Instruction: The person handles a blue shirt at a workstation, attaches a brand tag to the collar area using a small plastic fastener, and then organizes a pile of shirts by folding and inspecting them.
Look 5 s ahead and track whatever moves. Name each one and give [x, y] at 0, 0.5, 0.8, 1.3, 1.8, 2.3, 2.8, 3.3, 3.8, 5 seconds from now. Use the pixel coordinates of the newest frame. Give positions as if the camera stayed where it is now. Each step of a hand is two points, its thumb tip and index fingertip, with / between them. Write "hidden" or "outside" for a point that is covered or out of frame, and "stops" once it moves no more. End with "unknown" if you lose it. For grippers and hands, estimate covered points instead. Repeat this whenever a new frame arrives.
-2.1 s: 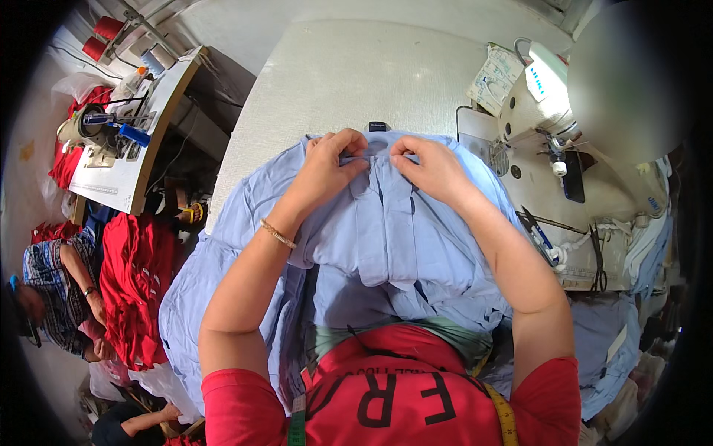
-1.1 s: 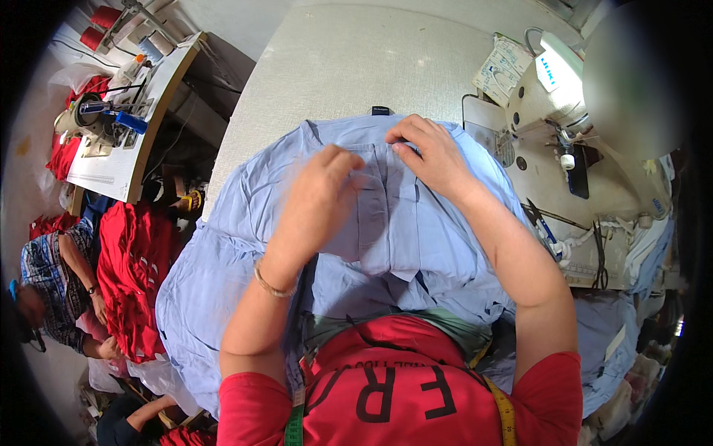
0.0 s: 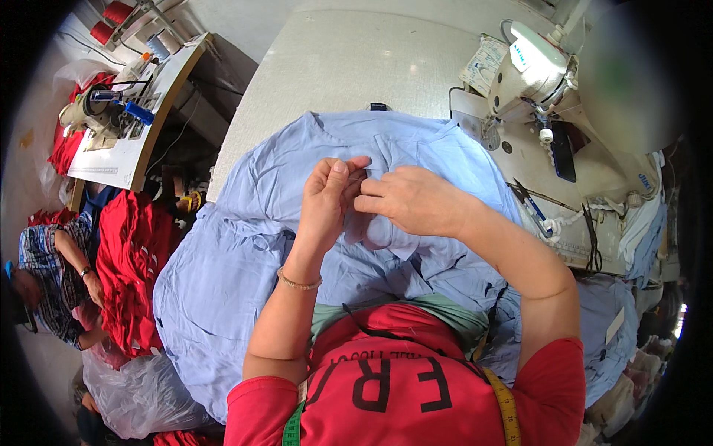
light blue shirt: [381, 206] [387, 205] [391, 203] [400, 201] [401, 200] [404, 198] [394, 203] [395, 208] [401, 208] [415, 208]
thread snips with white cord: [530, 204] [530, 204] [530, 204] [530, 204] [530, 196] [487, 195] [424, 195] [419, 189] [411, 185] [450, 173]
left hand: [338, 162]/[350, 168] [358, 172]/[365, 180] [382, 191]/[383, 179] [390, 185]/[392, 185] [394, 188]/[391, 186] [395, 182]/[394, 178] [397, 175]/[396, 175] [394, 187]/[394, 188] [398, 187]/[396, 194] [410, 186]/[410, 180]
right hand: [384, 208]/[371, 206] [419, 198]/[412, 193] [417, 197]/[417, 192] [422, 200]/[421, 189] [541, 208]/[534, 184] [464, 256]/[447, 233] [414, 203]/[426, 190] [416, 201]/[426, 188] [417, 198]/[424, 189] [436, 183]/[432, 155]

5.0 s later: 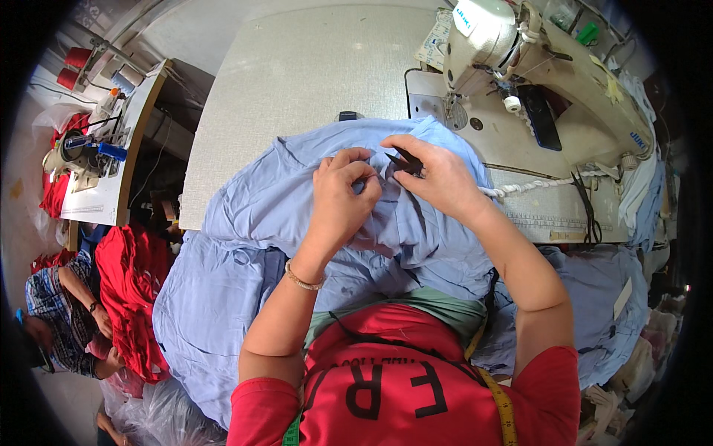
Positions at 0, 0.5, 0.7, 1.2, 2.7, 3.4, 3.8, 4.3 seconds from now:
light blue shirt: [381, 205] [364, 200] [360, 203] [362, 204] [365, 212] [358, 213] [366, 217] [360, 221]
thread snips with white cord: [409, 164] [408, 164] [422, 161] [413, 165] [397, 162] [392, 148] [369, 155] [382, 200]
left hand: [373, 182]/[372, 176] [347, 166]/[348, 170] [339, 170]/[339, 160] [341, 200]/[354, 190] [348, 200]/[348, 181] [338, 179]/[339, 180] [354, 193]/[349, 181] [350, 191]/[349, 184]
right hand: [398, 176]/[389, 147] [395, 170]/[405, 161] [400, 160]/[408, 159] [400, 140]/[403, 148] [376, 157]/[381, 159] [375, 144]/[378, 148] [348, 138]/[355, 145] [370, 207]/[380, 182]

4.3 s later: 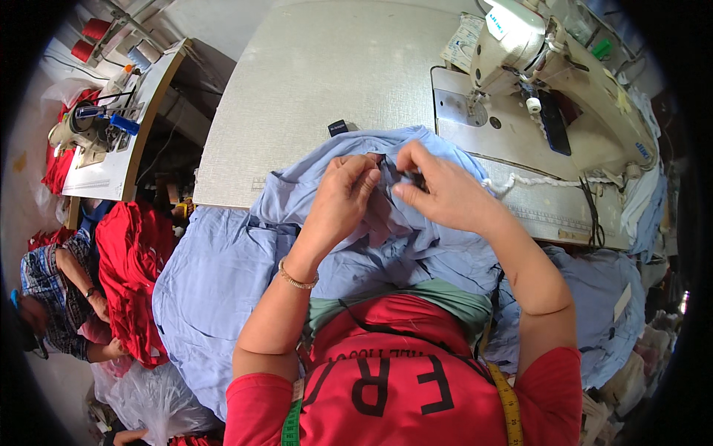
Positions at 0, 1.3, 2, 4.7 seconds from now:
light blue shirt: [384, 205] [395, 201] [384, 204] outside
thread snips with white cord: [417, 180] [519, 145] [537, 162] hidden
left hand: [377, 174]/[376, 168] [366, 155]/[368, 166] [305, 331]/[303, 329] outside
right hand: [398, 190]/[408, 168] [515, 149]/[522, 138] [422, 175]/[417, 157] [399, 227]/[375, 253]

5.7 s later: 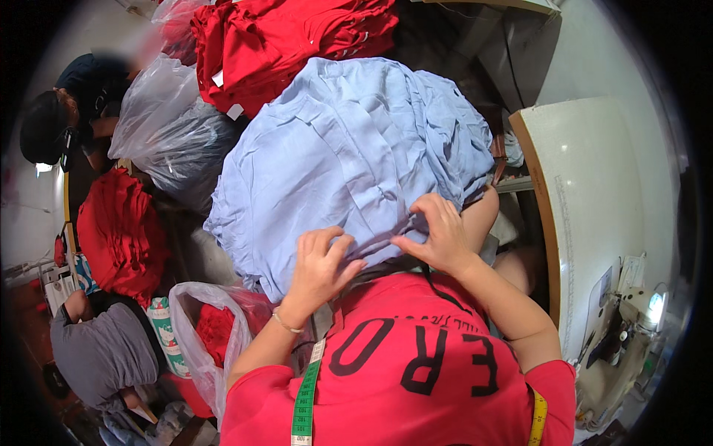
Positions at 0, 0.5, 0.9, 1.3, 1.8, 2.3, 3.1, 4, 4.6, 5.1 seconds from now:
light blue shirt: [351, 173] [323, 174] [320, 178] [339, 178] [355, 175] [356, 166] [358, 174] [361, 180] [361, 176] [357, 173]
left hand: [361, 263]/[350, 240] [390, 227]/[377, 232] [383, 233]/[369, 239] [378, 238]/[364, 246] [373, 242]/[368, 250] [387, 223]/[395, 207] [353, 120]/[352, 103] [368, 159]/[359, 152] [361, 184]/[347, 165] [379, 206]/[348, 175]
right hand: [403, 234]/[413, 210] [407, 217]/[413, 213] [415, 210]/[416, 201] [442, 198]/[444, 195] [401, 220]/[400, 203] [407, 248]/[401, 236] [404, 242]/[395, 227] [405, 241]/[400, 232] [395, 222]/[412, 186] [400, 225]/[400, 199]

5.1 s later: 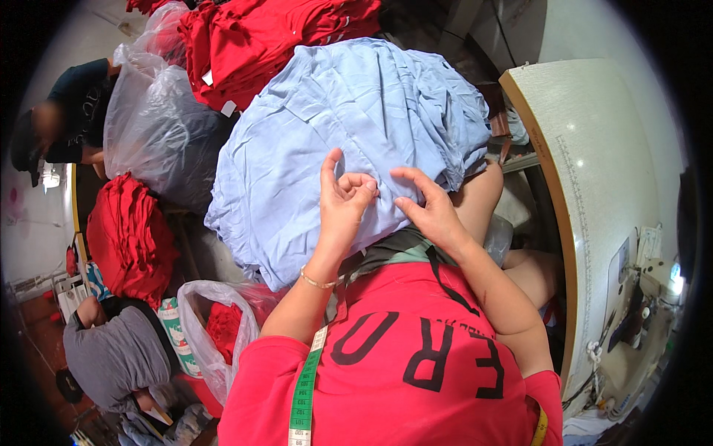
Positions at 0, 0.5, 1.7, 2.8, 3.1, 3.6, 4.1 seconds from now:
light blue shirt: [348, 151] [340, 139] [316, 131] [311, 127] [311, 123] [320, 128] [336, 139]
left hand: [372, 182]/[340, 155] [367, 159]/[367, 127] [356, 141]/[343, 116] [374, 165]/[373, 141] [369, 161]/[366, 137] [332, 129]/[312, 107] [385, 169]/[378, 139]
right hand: [397, 202]/[394, 175] [394, 210]/[396, 202] [333, 91]/[329, 84] [321, 92]/[326, 91] [331, 75]/[327, 68] [339, 112]/[331, 90] [448, 108]/[446, 91]

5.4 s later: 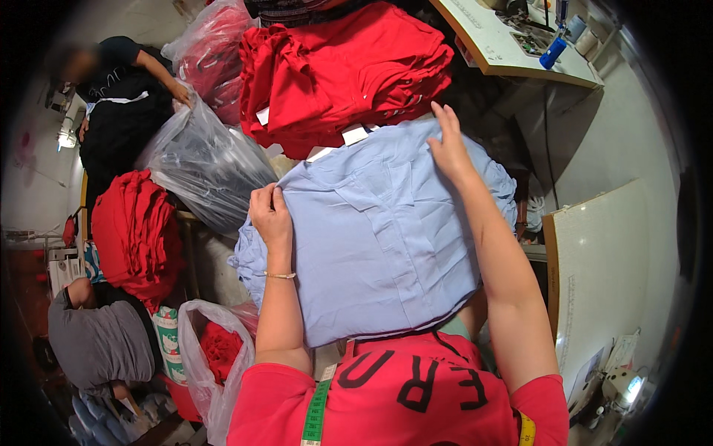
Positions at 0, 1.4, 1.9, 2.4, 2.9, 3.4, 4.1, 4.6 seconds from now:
light blue shirt: [377, 229] [400, 255] [400, 255] [394, 245] [388, 237] [388, 232] [374, 227] [374, 227]
left hand: [278, 190]/[275, 185] [406, 193]/[404, 175] [432, 323]/[447, 311] [403, 269]/[400, 253] [365, 189]/[365, 187] [352, 173]/[355, 179] [231, 220]/[217, 212] [418, 196]/[401, 167]
right hand: [431, 138]/[432, 108] [399, 339]/[389, 318] [441, 329]/[438, 325] [422, 302]/[420, 289] [418, 294]/[415, 278] [417, 293]/[414, 277] [417, 293]/[414, 278] [426, 295]/[423, 291]

